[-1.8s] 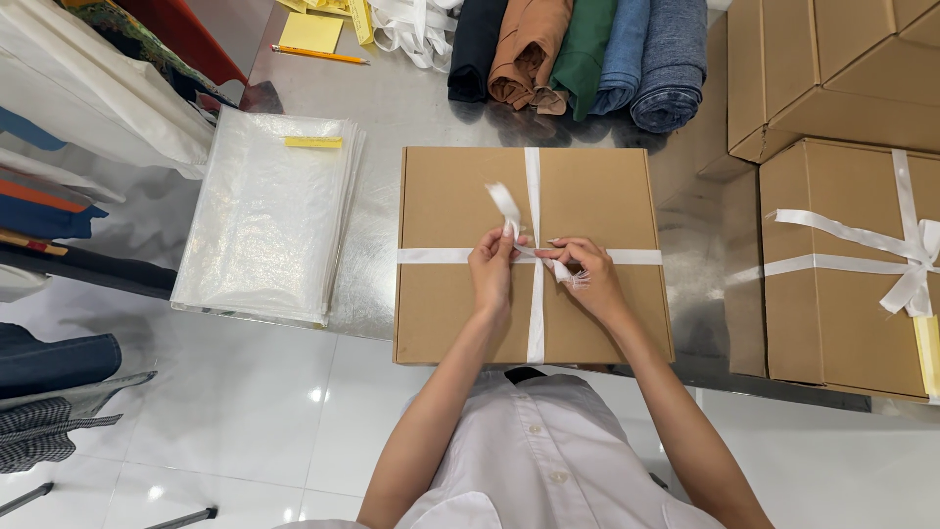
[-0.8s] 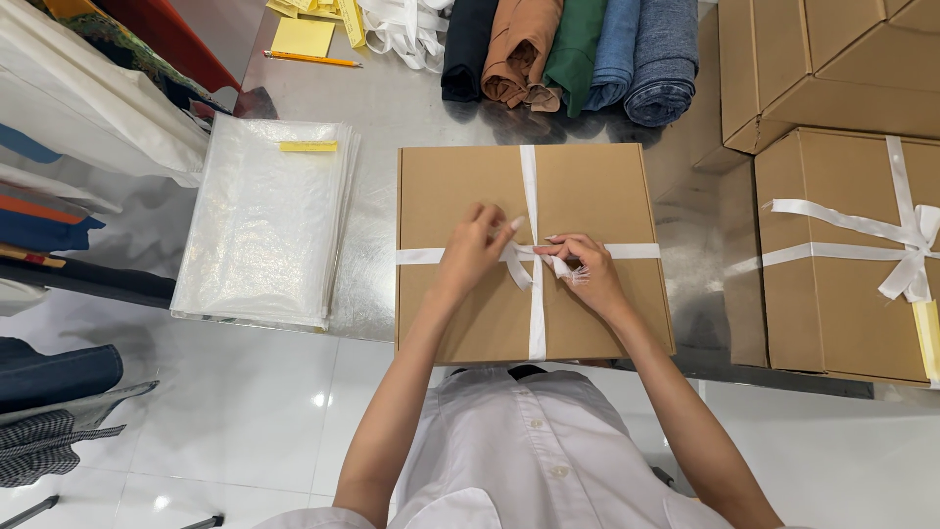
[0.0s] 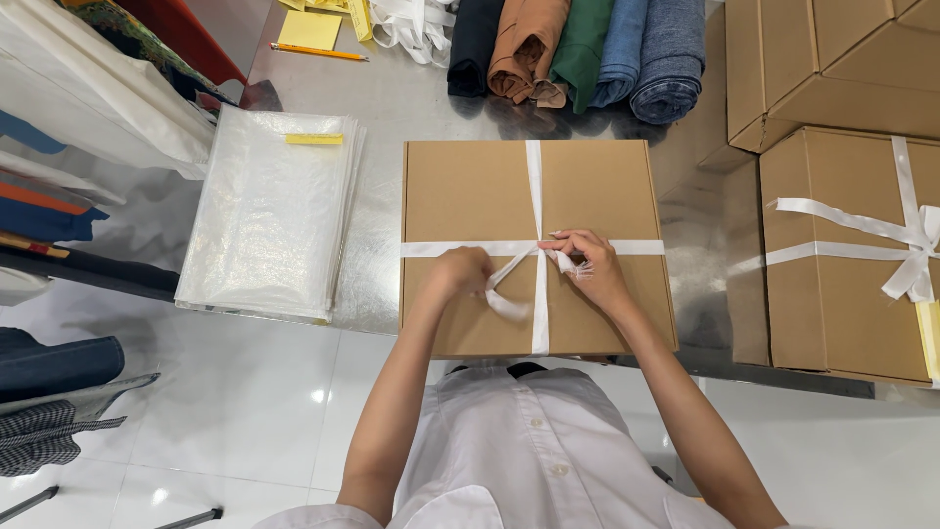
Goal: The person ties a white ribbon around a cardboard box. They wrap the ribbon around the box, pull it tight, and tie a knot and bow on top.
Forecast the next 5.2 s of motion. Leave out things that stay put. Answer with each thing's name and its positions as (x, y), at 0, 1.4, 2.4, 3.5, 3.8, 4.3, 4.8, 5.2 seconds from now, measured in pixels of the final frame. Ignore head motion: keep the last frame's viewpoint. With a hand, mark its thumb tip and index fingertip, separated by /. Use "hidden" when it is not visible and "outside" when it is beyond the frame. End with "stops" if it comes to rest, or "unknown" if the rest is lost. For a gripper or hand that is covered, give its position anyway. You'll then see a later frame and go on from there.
left hand: (484, 292)/(487, 289) (539, 219)/(539, 216) (549, 238)/(554, 236) (550, 241)/(550, 238) (546, 233)/(546, 233) (539, 232)/(546, 225) stops
right hand: (549, 254)/(559, 263) (551, 257)/(561, 262) (557, 254)/(566, 257) (565, 251)/(573, 220) (560, 237)/(562, 234) (560, 229)/(560, 230) (560, 221)/(559, 223) (554, 218)/(553, 221)

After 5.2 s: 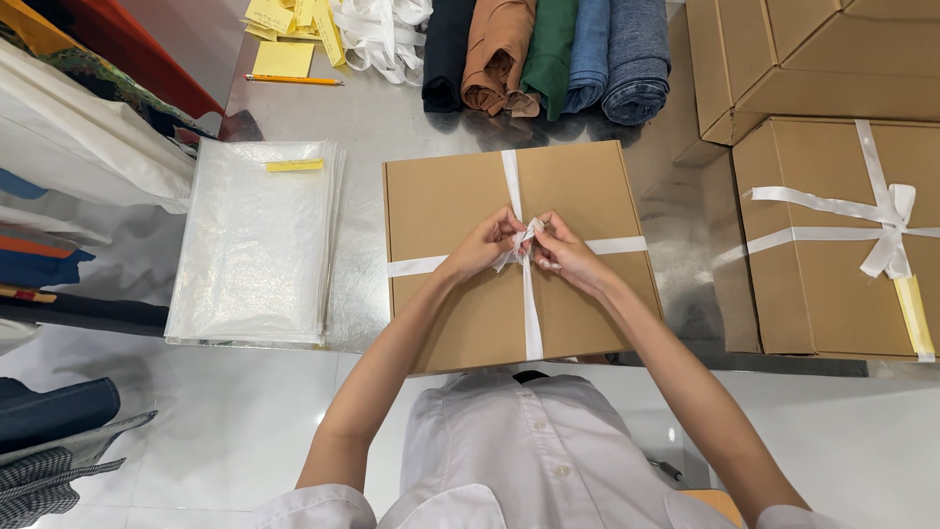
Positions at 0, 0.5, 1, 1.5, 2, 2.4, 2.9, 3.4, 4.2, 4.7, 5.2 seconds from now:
left hand: (522, 241)/(527, 228) (523, 240)/(528, 226) (517, 230)/(522, 229) (529, 238)/(525, 232) (533, 248)/(529, 229) (531, 246)/(528, 228) (522, 245)/(522, 227) (518, 243)/(514, 214) (520, 245)/(517, 216) (512, 242)/(514, 217) (517, 245)/(510, 209)

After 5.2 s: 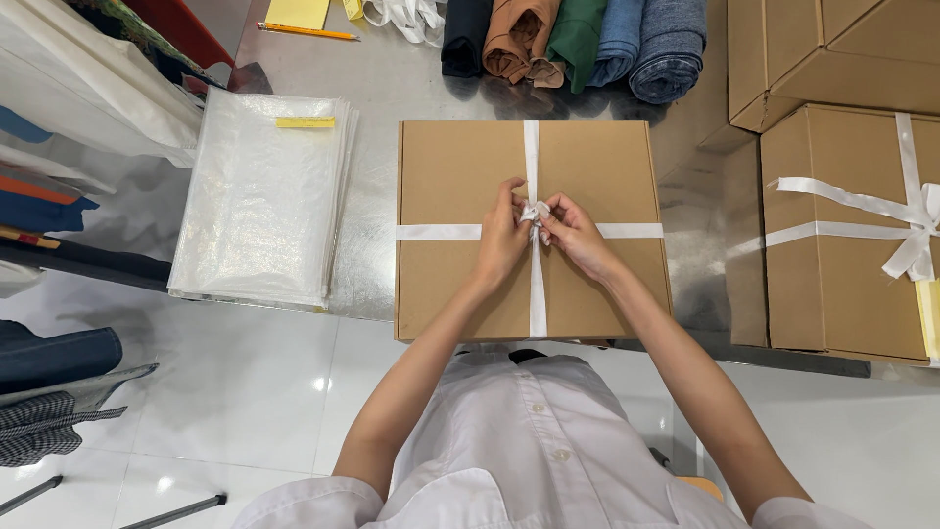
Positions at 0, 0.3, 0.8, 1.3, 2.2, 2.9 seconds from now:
left hand: (528, 220)/(523, 181) (529, 224)/(527, 183) (524, 226)/(520, 192) (538, 196)/(531, 204) (539, 210)/(536, 208) (538, 207)/(542, 195)

